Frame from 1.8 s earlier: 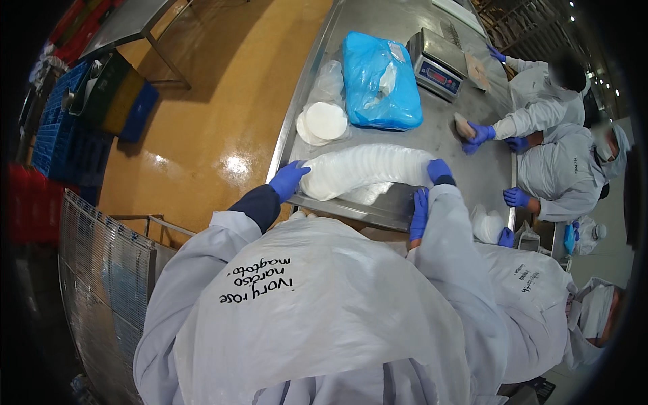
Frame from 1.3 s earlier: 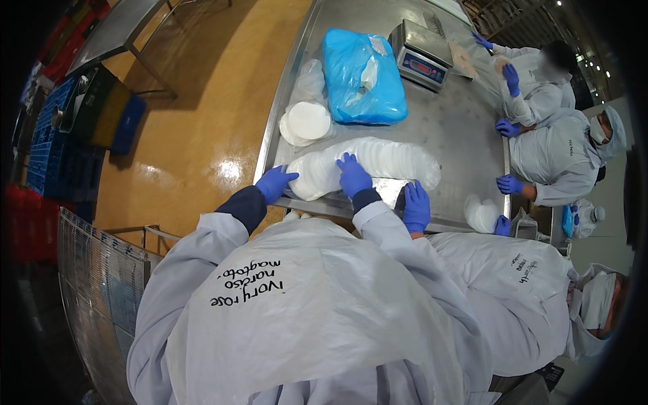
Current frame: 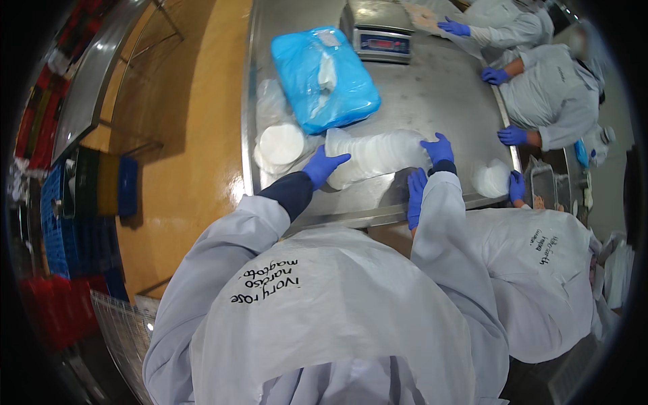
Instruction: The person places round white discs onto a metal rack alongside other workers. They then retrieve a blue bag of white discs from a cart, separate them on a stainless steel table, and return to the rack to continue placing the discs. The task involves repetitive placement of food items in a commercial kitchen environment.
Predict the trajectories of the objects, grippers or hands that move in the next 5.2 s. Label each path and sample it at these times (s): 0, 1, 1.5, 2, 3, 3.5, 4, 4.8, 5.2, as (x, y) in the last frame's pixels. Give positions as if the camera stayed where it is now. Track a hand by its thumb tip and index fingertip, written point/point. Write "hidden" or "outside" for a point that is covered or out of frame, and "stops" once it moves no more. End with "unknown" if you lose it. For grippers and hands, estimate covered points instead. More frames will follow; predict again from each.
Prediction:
stack of round white disc sheets: (377, 154) (367, 153) (379, 230) (395, 328) (447, 393) (476, 373) (518, 350) (545, 327) (548, 315)
clear round plastic sheet: hidden hidden hidden hidden hidden hidden (557, 360) (590, 314) (590, 314)
clear round plastic sheet: hidden hidden hidden hidden hidden hidden hidden (587, 345) (586, 323)
left hand: (347, 156)/(335, 145) (329, 133)/(362, 133) (325, 158)/(322, 142) (298, 156)/(282, 132) (446, 392)/(453, 386) (469, 375)/(474, 371) (510, 361)/(515, 351) (546, 329)/(542, 322) (549, 319)/(545, 312)
right hand: (417, 141)/(430, 133) (406, 158)/(393, 139) (386, 236)/(396, 229) (400, 335)/(407, 327) (451, 397)/(452, 391) (480, 377)/(482, 371) (539, 342)/(538, 339) (559, 317)/(557, 313) (559, 302)/(559, 299)

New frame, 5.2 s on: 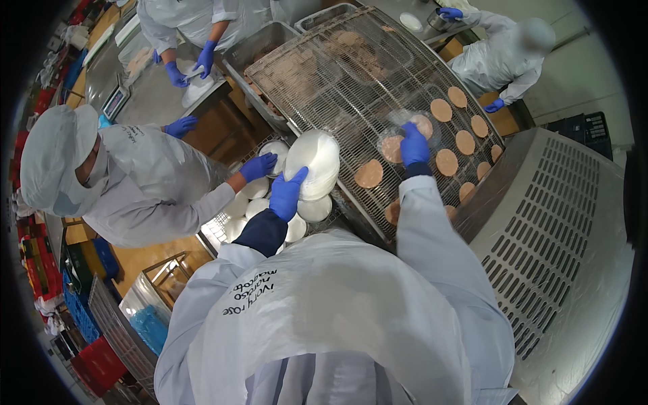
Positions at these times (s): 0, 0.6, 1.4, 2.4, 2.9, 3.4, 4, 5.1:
stack of round white disc sheets: (313, 164) (321, 166) hidden (343, 171) (364, 174) (371, 184) (380, 199) (417, 208)
clear round plastic sheet: (413, 125) (385, 78) (385, 78) (385, 78) (385, 78) (385, 78) (385, 78) hidden
clear round plastic sheet: hidden (444, 152) (413, 110) (413, 110) (413, 110) (413, 110) (413, 110) hidden
clear round plastic sheet: hidden hidden (450, 158) (427, 125) (427, 125) (427, 125) (427, 125) hidden
clear round plastic sheet: hidden hidden hidden hidden (406, 164) (462, 177) (483, 180) (483, 180)
clear round plastic sheet: hidden hidden hidden hidden hidden hidden (427, 197) (479, 200)
right hand: (411, 132)/(414, 128) (430, 147)/(433, 141) (451, 154)/(451, 147) (441, 167)/(446, 160) (409, 164)/(405, 159) (446, 188)/(446, 184) (433, 190)/(428, 186) (433, 207)/(434, 197)

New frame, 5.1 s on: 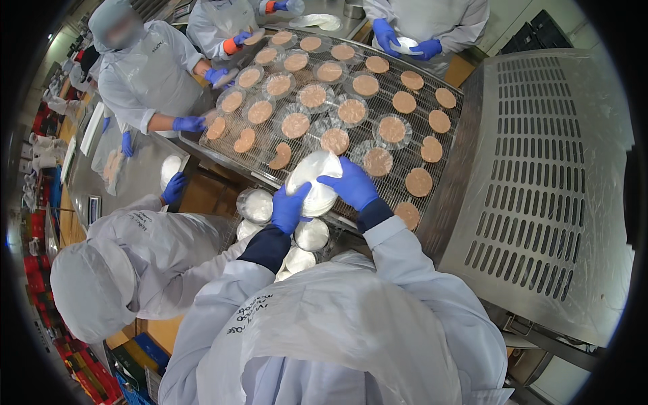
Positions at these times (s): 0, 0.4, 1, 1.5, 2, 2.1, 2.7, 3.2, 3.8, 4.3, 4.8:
stack of round white disc sheets: (315, 182) (327, 190) (332, 206) (354, 229) (339, 228) (347, 234) (375, 238) (390, 242) (406, 247) (426, 249) (432, 244)
clear round plastic sheet: hidden hidden (419, 150) (438, 168) hidden hidden hidden hidden hidden hidden hidden
left hand: (309, 188)/(304, 180) (318, 195)/(314, 190) (326, 210)/(321, 206) (345, 230)/(341, 219) (349, 244)/(335, 224) (344, 242)/(333, 223) (370, 244)/(363, 232) (386, 249)/(381, 239) (402, 252)/(394, 244) (422, 252)/(412, 243) (429, 249)/(420, 241)
right hand: (330, 171)/(334, 162) (350, 170)/(347, 163) (411, 161)/(410, 151) (363, 211)/(357, 198) (358, 240)/(359, 206) (368, 231)/(364, 205) (386, 229)/(382, 212) (438, 187)/(434, 179) (438, 187)/(436, 178) (448, 237)/(442, 231) (478, 206)/(475, 199)

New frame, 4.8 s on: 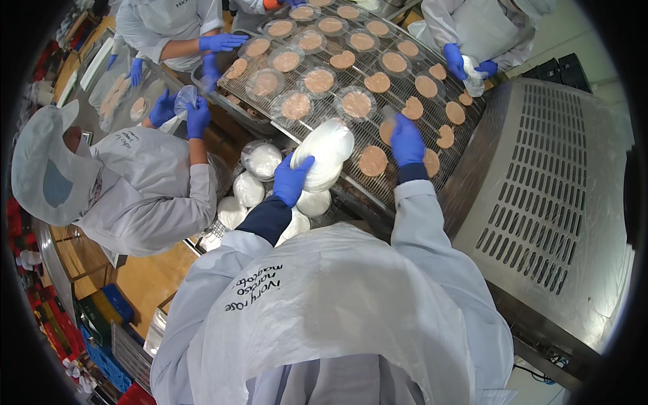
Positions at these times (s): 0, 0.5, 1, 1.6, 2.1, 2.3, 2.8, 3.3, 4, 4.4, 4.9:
stack of round white disc sheets: (322, 157) (344, 176) (349, 190) (371, 205) (367, 219) (373, 222) (373, 233) (390, 237) (417, 252) (442, 273) (449, 278)
clear round plastic sheet: hidden hidden hidden hidden (482, 200) (480, 214) stops
clear round plastic sheet: hidden hidden hidden hidden hidden hidden hidden (419, 236) (493, 228) stops
left hand: (313, 159)/(307, 152) (335, 180)/(328, 169) (343, 192)/(337, 182) (364, 209)/(358, 198) (361, 226)/(353, 216) (367, 229)/(359, 220) (368, 241)/(356, 231) (387, 245)/(378, 235) (415, 260)/(404, 249) (436, 275)/(430, 265) (446, 282)/(440, 271)
right hand: (398, 123)/(397, 116) (367, 165)/(368, 157) (416, 167)/(416, 158) (430, 169)/(430, 154) (465, 198)/(465, 194) (448, 194)/(447, 190) (419, 170)/(414, 163) (437, 241)/(435, 232) (486, 247)/(487, 239) (463, 265)/(459, 256) (480, 260)/(477, 258)

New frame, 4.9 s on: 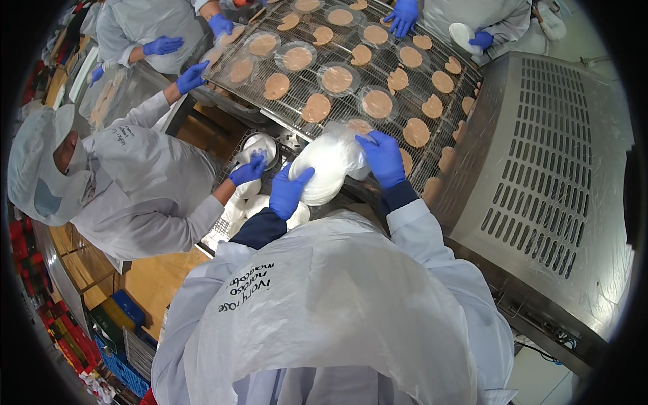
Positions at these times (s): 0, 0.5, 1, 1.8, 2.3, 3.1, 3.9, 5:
stack of round white disc sheets: (321, 169) (329, 180) (337, 190) (376, 214) (396, 225) (402, 237) (405, 260) (431, 245)
clear round plastic sheet: (352, 154) (417, 115) (415, 129) (415, 129) (415, 129) hidden hidden hidden
clear round plastic sheet: hidden hidden hidden hidden (425, 233) (436, 258) (432, 252) hidden
right hand: (361, 141)/(361, 142) (420, 123)/(424, 112) (426, 169)/(425, 160) (423, 205)/(420, 201) (434, 219)/(429, 216) (444, 248)/(439, 246) (429, 241)/(425, 242) (415, 254)/(407, 254)

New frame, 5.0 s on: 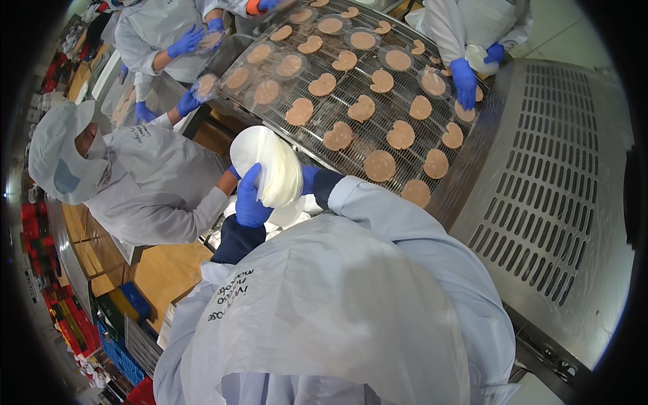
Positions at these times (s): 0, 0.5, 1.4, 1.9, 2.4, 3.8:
stack of round white disc sheets: (266, 166) (296, 184) (352, 190) (363, 199) (386, 200) (418, 230)
clear round plastic sheet: hidden (375, 125) (373, 148) (373, 148) (373, 148) hidden
clear round plastic sheet: hidden hidden (396, 165) (468, 148) (470, 151) hidden
left hand: (271, 187)/(260, 164) (296, 196)/(291, 180) (346, 188)/(341, 180) (361, 198)/(355, 189) (381, 199)/(375, 190) (414, 232)/(408, 222)
right hand: (273, 190)/(268, 192) (379, 131)/(376, 122) (407, 154)/(402, 150) (448, 150)/(450, 143) (407, 186)/(404, 181) (458, 207)/(451, 199)

